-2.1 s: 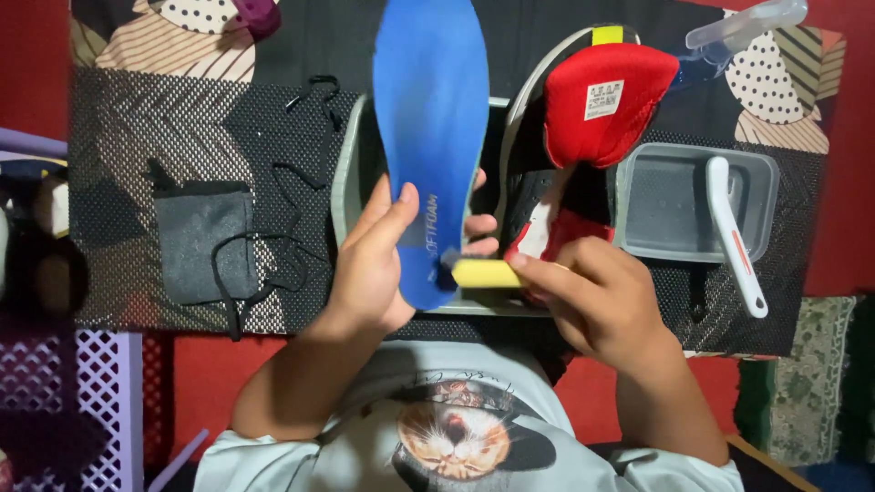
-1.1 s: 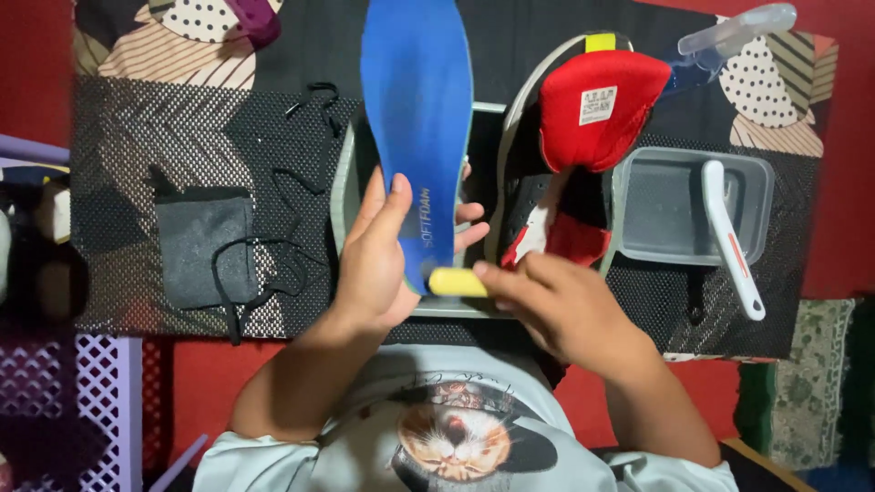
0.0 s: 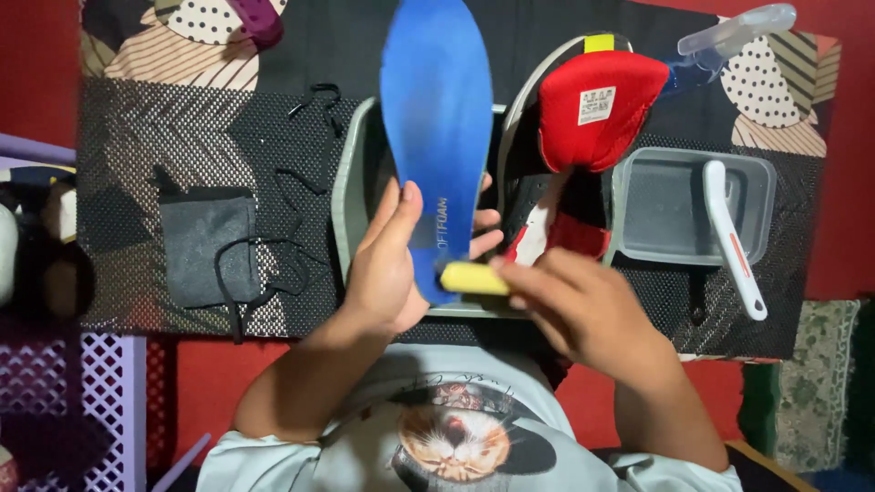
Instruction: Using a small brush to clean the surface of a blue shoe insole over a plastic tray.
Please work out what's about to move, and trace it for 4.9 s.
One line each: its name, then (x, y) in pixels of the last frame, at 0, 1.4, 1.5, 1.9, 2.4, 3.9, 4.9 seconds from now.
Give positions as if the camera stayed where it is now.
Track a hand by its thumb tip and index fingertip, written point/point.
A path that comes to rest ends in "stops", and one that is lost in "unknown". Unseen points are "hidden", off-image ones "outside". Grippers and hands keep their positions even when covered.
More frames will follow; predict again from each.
blue shoe insole: (437, 144) (407, 133) (398, 135) (396, 138) (432, 142) (381, 127) (408, 131)
small yellow brush: (489, 280) (482, 317) (484, 322) (496, 290) (495, 282) (485, 318) (484, 314)
left hand: (413, 187)/(448, 171) (397, 185)/(412, 157) (387, 182)/(400, 144) (390, 188)/(400, 153) (418, 201)/(430, 173) (379, 181)/(387, 148) (397, 179)/(407, 141)
right hand: (518, 297)/(498, 268) (508, 327)/(479, 301) (511, 329)/(484, 305) (521, 305)/(507, 277) (528, 294)/(504, 275) (516, 327)/(487, 306) (513, 318)/(486, 302)

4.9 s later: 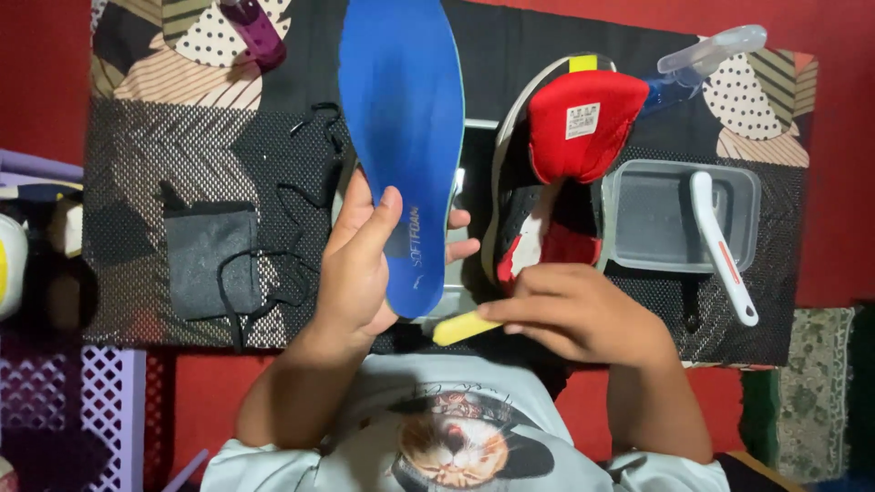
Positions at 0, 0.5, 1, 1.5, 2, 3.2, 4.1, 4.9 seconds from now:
blue shoe insole: (406, 148) (408, 149) (399, 149) (399, 146) (409, 147) (325, 150) (317, 147) (389, 152)
small yellow brush: (481, 321) (479, 314) (497, 285) (488, 325) (472, 338) (471, 297) (473, 286) (481, 276)
left hand: (396, 192)/(405, 156) (400, 190)/(407, 152) (393, 185)/(404, 157) (394, 186)/(400, 155) (393, 183)/(408, 158) (319, 199)/(345, 163) (310, 196)/(341, 169) (361, 181)/(394, 177)
right hand: (509, 325)/(483, 310) (508, 320)/(481, 303) (527, 298)/(506, 279) (511, 335)/(494, 316) (502, 345)/(477, 329) (493, 321)/(482, 288) (495, 310)/(482, 278) (509, 288)/(494, 267)

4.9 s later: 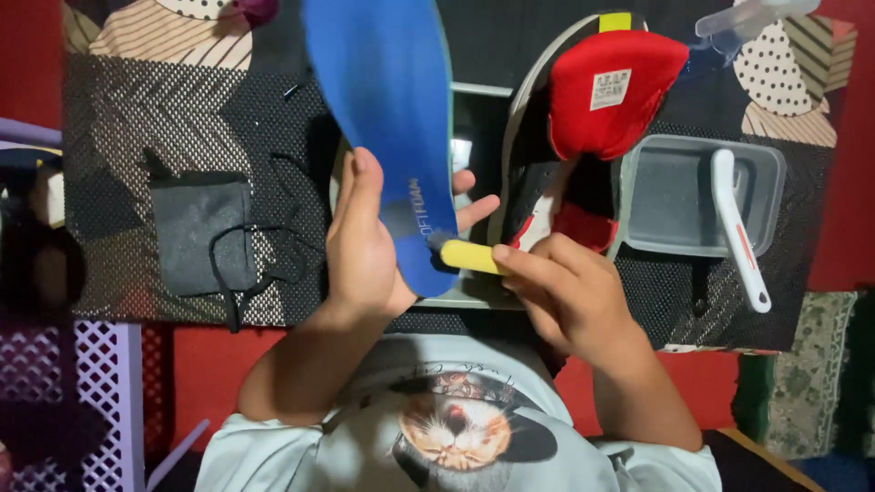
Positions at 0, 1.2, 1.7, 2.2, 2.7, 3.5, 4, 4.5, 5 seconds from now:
blue shoe insole: (392, 123) (453, 132) (445, 134) (434, 131) (440, 134) (453, 160) (439, 168) (465, 166) (462, 169)
small yellow brush: (488, 260) (493, 287) (502, 269) (503, 309) (479, 343) (489, 253) (513, 237) (508, 229) (487, 273)
left hand: (361, 156)/(397, 151) (417, 162)/(452, 155) (411, 163)/(448, 154) (405, 161)/(439, 154) (409, 159)/(438, 147) (410, 189)/(479, 174) (395, 195)/(439, 178) (412, 206)/(441, 178) (416, 190)/(453, 159)
right hand: (517, 273)/(503, 252) (522, 306)/(499, 285) (529, 281)/(510, 262) (532, 319)/(513, 300) (510, 343)/(480, 334) (523, 266)/(502, 248) (551, 266)/(527, 244) (554, 246)/(523, 232) (525, 276)/(497, 273)

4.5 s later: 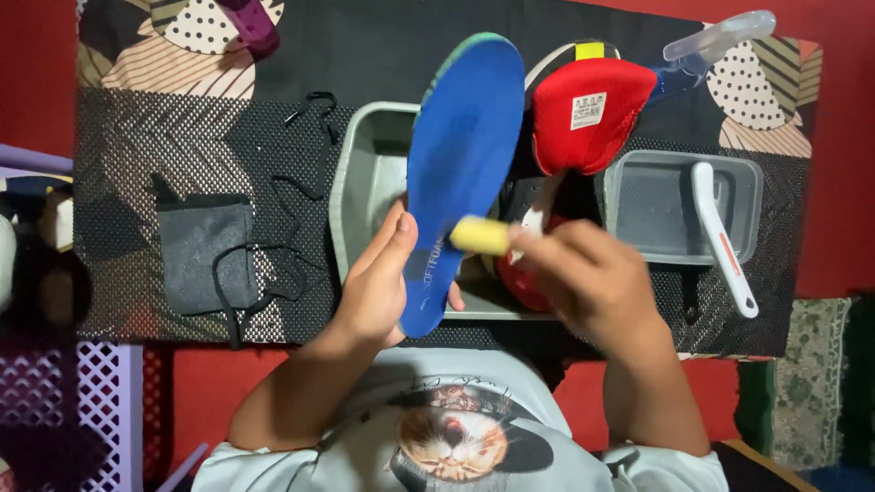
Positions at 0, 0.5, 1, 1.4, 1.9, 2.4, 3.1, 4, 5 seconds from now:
blue shoe insole: (457, 180) (454, 183) (440, 182) (435, 183) (433, 184) (430, 193) (432, 179) (361, 169) (385, 186)
small yellow brush: (499, 239) (480, 281) (487, 273) (487, 251) (481, 283) (515, 220) (476, 284) (511, 232) (518, 230)
left hand: (407, 219)/(435, 193) (410, 204)/(446, 175) (401, 210)/(436, 183) (399, 211)/(430, 185) (398, 214)/(441, 198) (394, 218)/(430, 196) (390, 221)/(431, 192) (385, 225)/(403, 187) (402, 250)/(419, 228)
right hand: (544, 254)/(513, 241) (517, 284)/(489, 281) (525, 280)/(496, 271) (526, 274)/(494, 254) (514, 296)/(486, 277) (545, 258)/(526, 226) (517, 294)/(487, 280) (526, 261)/(519, 231) (534, 259)/(529, 230)

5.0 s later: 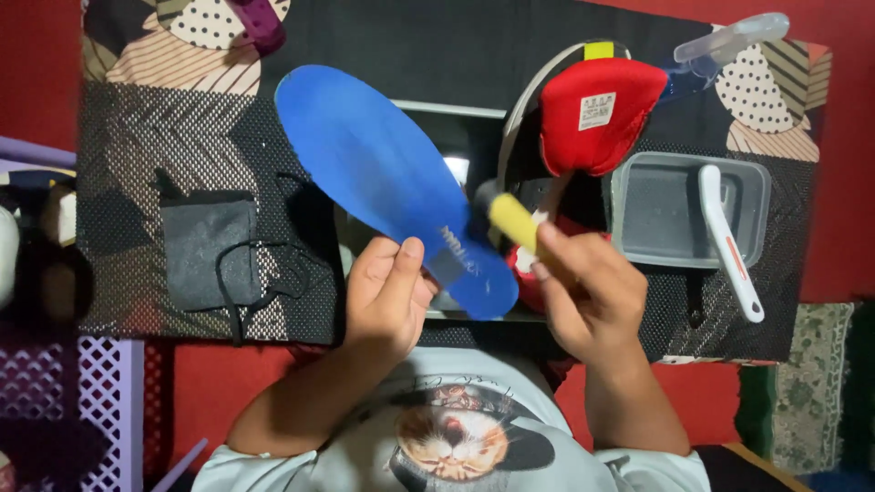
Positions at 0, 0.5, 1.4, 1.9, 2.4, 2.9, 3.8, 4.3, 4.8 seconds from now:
blue shoe insole: (391, 184) (382, 186) (379, 189) (387, 190) (376, 181) (386, 192) (367, 170) stops
small yellow brush: (525, 231) (472, 264) (514, 214) (514, 214) (503, 241) (508, 230) (667, 250) (667, 262) (683, 265)
left hand: (407, 249)/(424, 227) (409, 256)/(427, 230) (398, 259)/(414, 248) (404, 254)/(420, 242) (403, 254)/(422, 236) (403, 256)/(422, 247) (381, 228)/(403, 205) stops
right hand: (541, 260)/(537, 231) (494, 285)/(481, 260) (528, 245)/(526, 214) (526, 247)/(527, 212) (515, 271)/(513, 239) (525, 265)/(519, 240) (662, 281)/(676, 259) (656, 283)/(676, 271) (667, 284)/(692, 273)

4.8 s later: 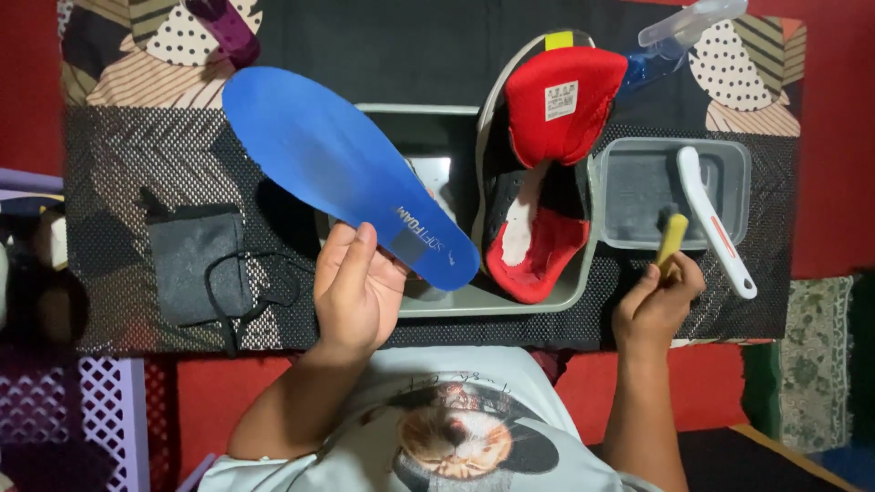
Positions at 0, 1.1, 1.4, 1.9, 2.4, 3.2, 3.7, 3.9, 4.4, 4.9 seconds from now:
small yellow brush: (669, 249) (668, 249) (662, 246) (690, 263) (780, 257) (673, 257) (732, 271) (725, 273) (763, 281) (666, 245)
white brush with red stripe: (708, 221) (708, 221) (708, 221) (708, 221) (693, 209) (675, 217) (693, 223) (696, 224) (720, 227) (724, 227)
left hand: (363, 228)/(383, 211) (367, 229)/(378, 190) (369, 230)/(379, 193) (374, 233)/(383, 194) (374, 233)/(384, 198) (375, 234)/(384, 195) (373, 235)/(384, 195) (375, 235)/(384, 191) (374, 234)/(385, 196) (374, 233)/(386, 201)
right hand: (655, 269)/(678, 257) (657, 267)/(678, 253) (656, 268)/(674, 250) (676, 278)/(706, 263) (742, 250)/(756, 251) (669, 295)/(689, 268) (707, 276)/(753, 260) (702, 269)/(718, 275) (725, 278)/(787, 291) (665, 281)/(687, 260)

